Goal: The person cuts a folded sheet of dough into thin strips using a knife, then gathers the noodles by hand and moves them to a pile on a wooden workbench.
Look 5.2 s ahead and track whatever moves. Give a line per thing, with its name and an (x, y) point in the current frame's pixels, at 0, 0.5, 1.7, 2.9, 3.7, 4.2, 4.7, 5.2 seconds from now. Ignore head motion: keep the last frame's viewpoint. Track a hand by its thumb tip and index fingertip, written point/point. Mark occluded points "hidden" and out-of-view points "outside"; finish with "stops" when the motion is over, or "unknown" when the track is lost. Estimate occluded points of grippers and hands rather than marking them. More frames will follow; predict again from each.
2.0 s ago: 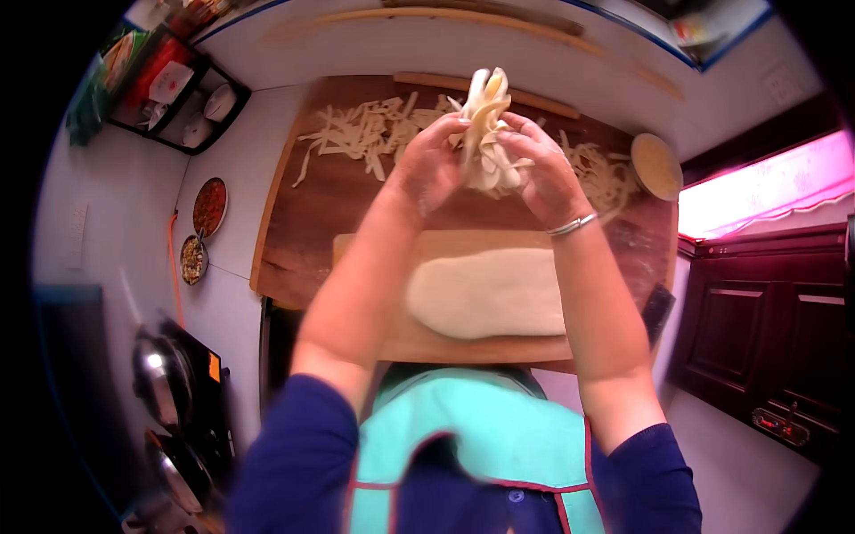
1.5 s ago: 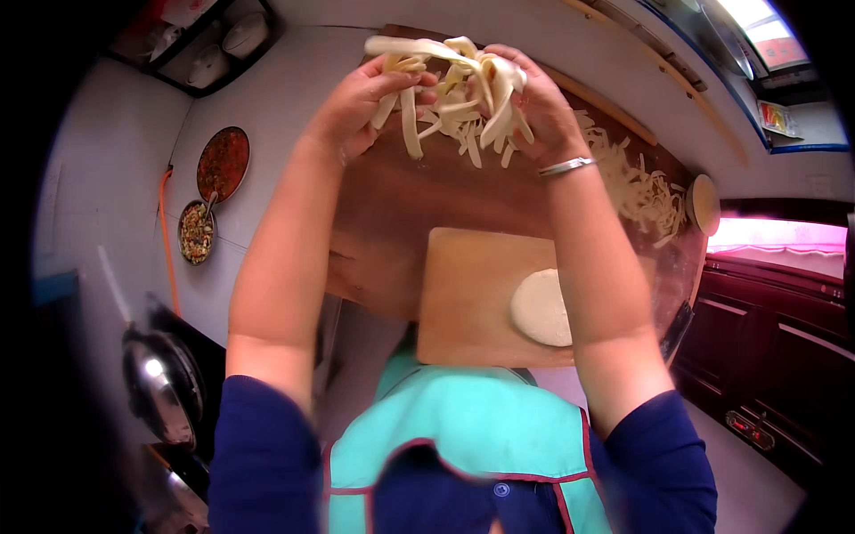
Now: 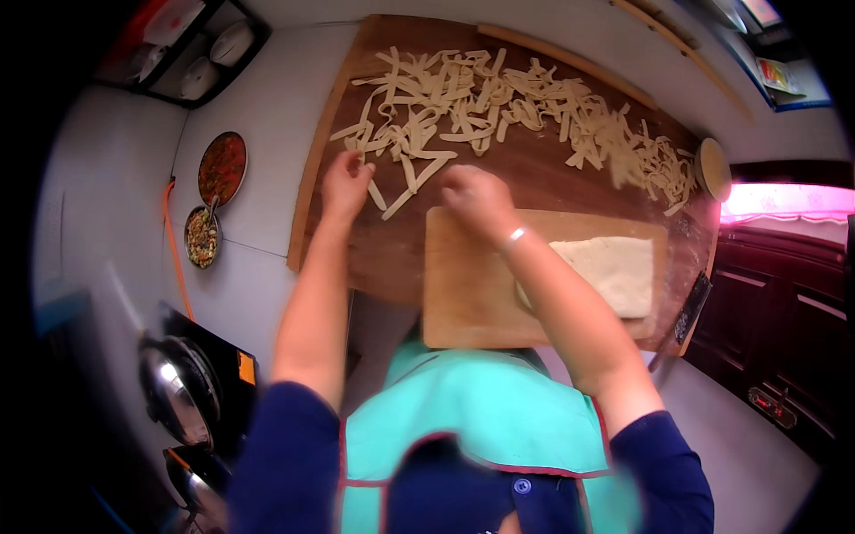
cleaver with patterned blade: (689, 312) (689, 312) (689, 312) (689, 309) (666, 253) (670, 256) (669, 251) (663, 247)
left hand: (368, 168)/(358, 157) (402, 198)/(408, 195) (391, 199)/(386, 188) (624, 246)/(623, 218) (641, 276)/(658, 268) stops
right hand: (448, 192)/(450, 184) (422, 186)/(426, 184) (491, 183)/(492, 160) (663, 342)/(682, 329) (677, 298)/(680, 294) (681, 308)/(683, 302) (680, 296)/(680, 290) (675, 291)/(678, 285)

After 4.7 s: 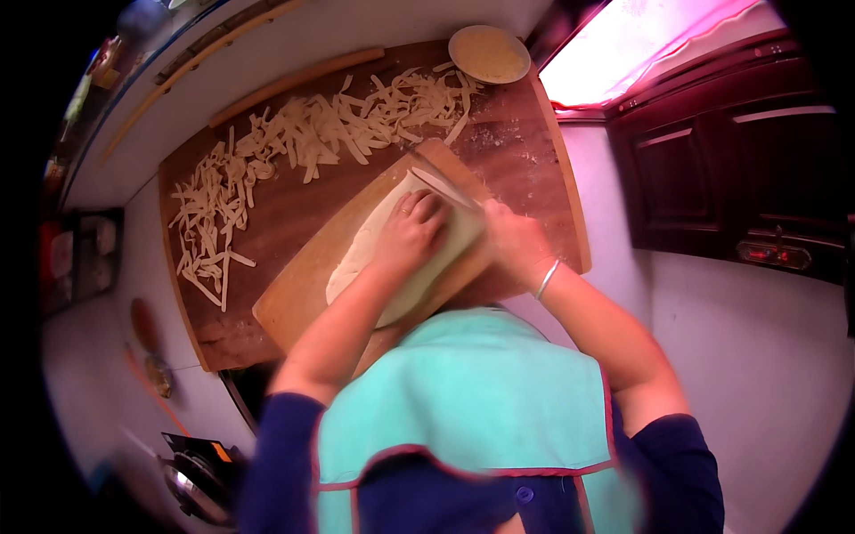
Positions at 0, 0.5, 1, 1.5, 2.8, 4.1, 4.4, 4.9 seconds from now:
cleaver with patterned blade: (448, 184) (442, 184) (442, 194) (437, 190) (443, 194) (438, 193) (426, 188) (442, 195)

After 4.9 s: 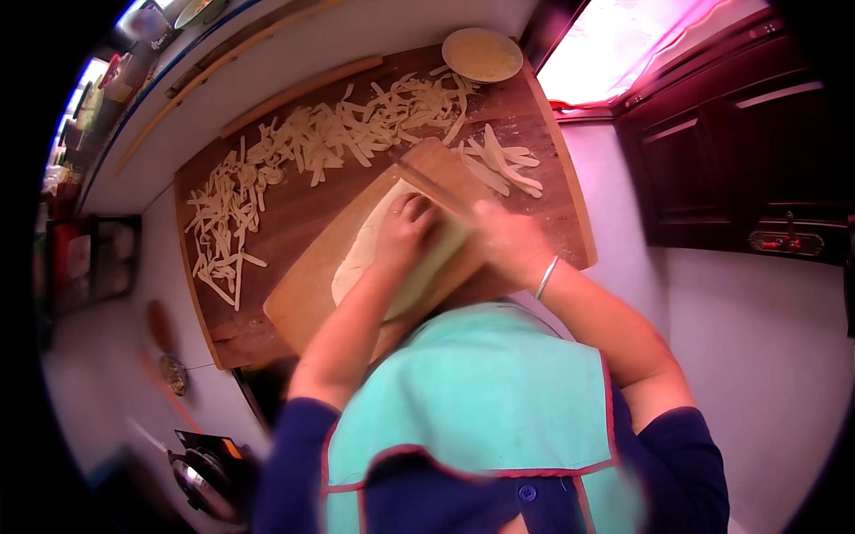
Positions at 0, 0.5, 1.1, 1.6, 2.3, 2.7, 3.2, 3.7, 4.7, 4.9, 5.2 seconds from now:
cleaver with patterned blade: (436, 191) (423, 191) (416, 191) (568, 167) (553, 205) stops
bunch of cut noodles: (500, 163) (500, 163) (500, 163) (500, 163) (500, 163) (500, 163) (500, 163) (500, 163) (511, 141) (485, 137) (444, 101)
left hand: (436, 224)/(437, 210) (438, 227)/(439, 212) (437, 227)/(439, 213) (436, 222)/(436, 213) (449, 213)/(451, 202) (475, 108)/(465, 100) (465, 80)/(465, 80) (432, 105)/(427, 101) (487, 146)/(463, 149) (491, 143)/(483, 141) (428, 101)/(425, 89)
right hand: (491, 226)/(491, 218) (479, 227)/(477, 221) (470, 217)/(469, 211) (583, 219)/(586, 193) (537, 163)/(538, 160) (466, 80)/(465, 79) (465, 86)/(463, 83) (511, 114)/(506, 110) (528, 122)/(531, 115) (503, 139)/(500, 131) (445, 95)/(431, 80)

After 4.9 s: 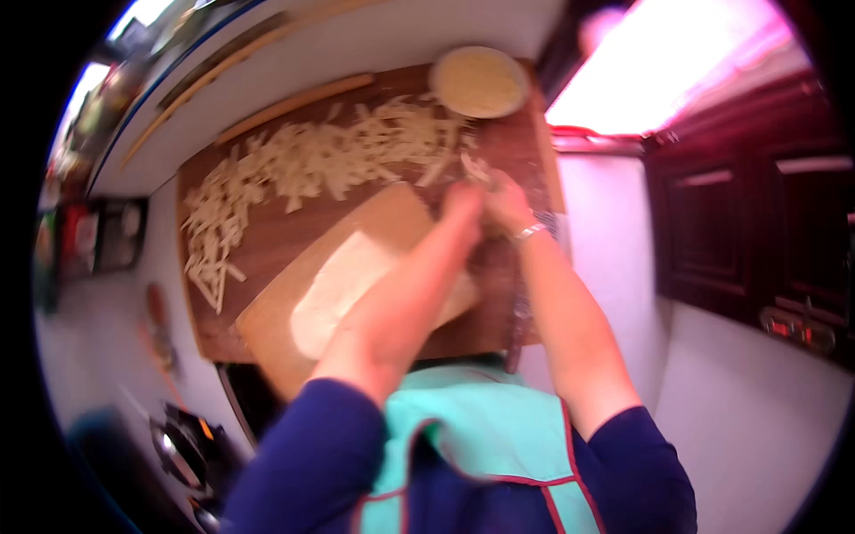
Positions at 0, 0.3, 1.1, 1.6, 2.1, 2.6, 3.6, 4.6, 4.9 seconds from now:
cleaver with patterned blade: (524, 300) (524, 300) (524, 300) (524, 300) (524, 300) (524, 300) (521, 238) (430, 232) (428, 235)
folded dough sheet: (361, 294) (361, 294) (361, 294) (361, 294) (361, 294) (361, 294) (366, 291) (373, 286) (393, 282)
bunch of cut noodles: (478, 176) (406, 154) (221, 211) (227, 217) (235, 228) (252, 220) stops
left hand: (486, 183)/(481, 178) (388, 151)/(394, 131) (210, 232)/(216, 218) (235, 242)/(243, 226) (242, 246)/(246, 234) (253, 259)/(254, 248) (342, 261)/(340, 248) (363, 265)/(357, 250) (377, 256)/(368, 241)
right hand: (499, 181)/(499, 170) (405, 147)/(402, 120) (222, 186)/(231, 186) (216, 198)/(225, 195) (239, 202)/(248, 197) (259, 208)/(256, 193) (533, 301)/(527, 282) (470, 281)/(470, 265) (477, 279)/(479, 270)

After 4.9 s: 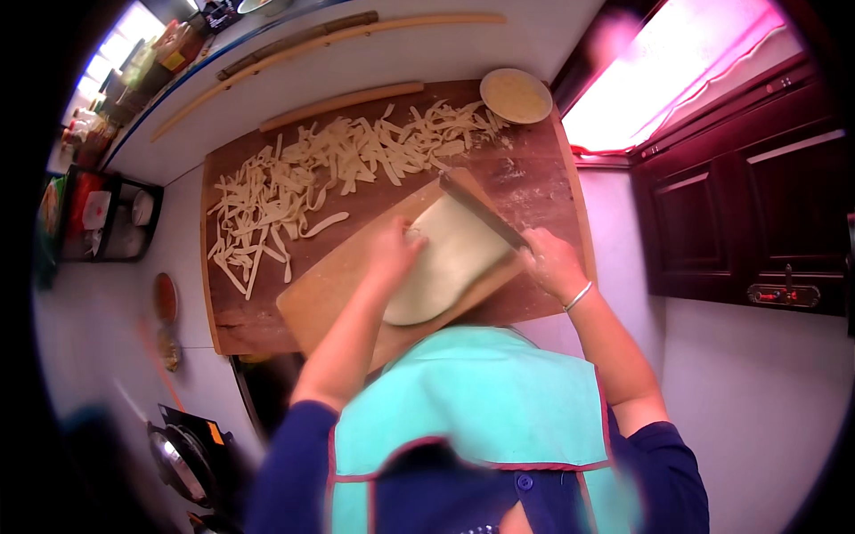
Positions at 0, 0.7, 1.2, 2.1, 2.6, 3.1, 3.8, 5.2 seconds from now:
cleaver with patterned blade: (482, 212) (482, 205) (462, 198) (493, 164) (469, 203) stops
left hand: (425, 240)/(414, 228) (468, 244)/(478, 228) (470, 247)/(478, 233) (469, 243)/(475, 230) stops
right hand: (526, 247)/(526, 240) (521, 247)/(521, 243) (509, 245)/(509, 239) (529, 213)/(530, 210) (512, 251)/(511, 242) (510, 246)/(511, 241) stops

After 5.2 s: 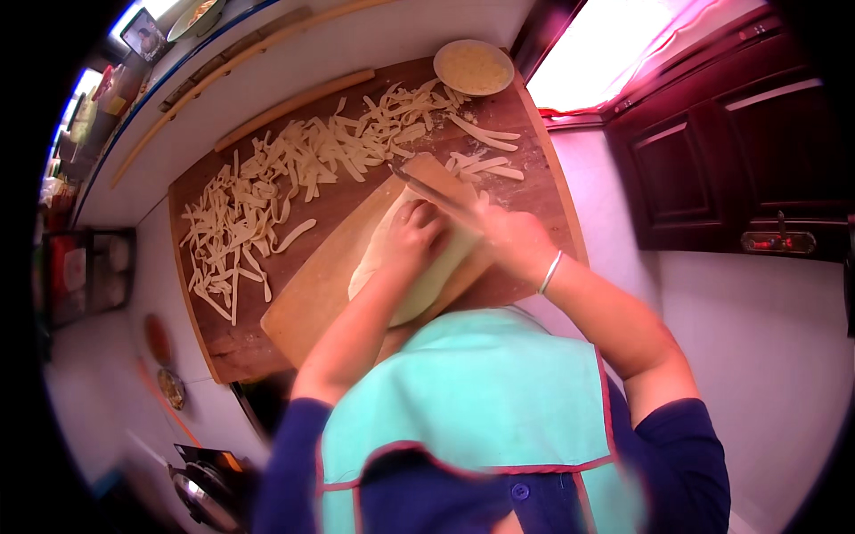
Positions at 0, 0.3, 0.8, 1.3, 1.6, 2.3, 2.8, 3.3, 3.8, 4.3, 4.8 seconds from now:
cleaver with patterned blade: (433, 195) (436, 203) (436, 202) (444, 169) (438, 206) (427, 201) (429, 199) (438, 192) (424, 202) (559, 176) (542, 226)
left hand: (444, 233)/(445, 219) (445, 237)/(447, 222) (444, 235)/(445, 221) (441, 233)/(443, 222) (441, 237)/(443, 221) (443, 237)/(443, 224) (440, 234)/(442, 222) (442, 238)/(444, 224) (442, 240)/(442, 228) (446, 234)/(447, 224) (489, 262)/(486, 234)
right hand: (491, 227)/(490, 218) (488, 238)/(485, 230) (489, 235)/(488, 228) (493, 201)/(492, 194) (494, 240)/(492, 231) (481, 234)/(482, 227) (487, 229)/(485, 221) (486, 232)/(487, 225) (476, 226)/(477, 221) (575, 235)/(575, 207) (530, 273)/(531, 255)

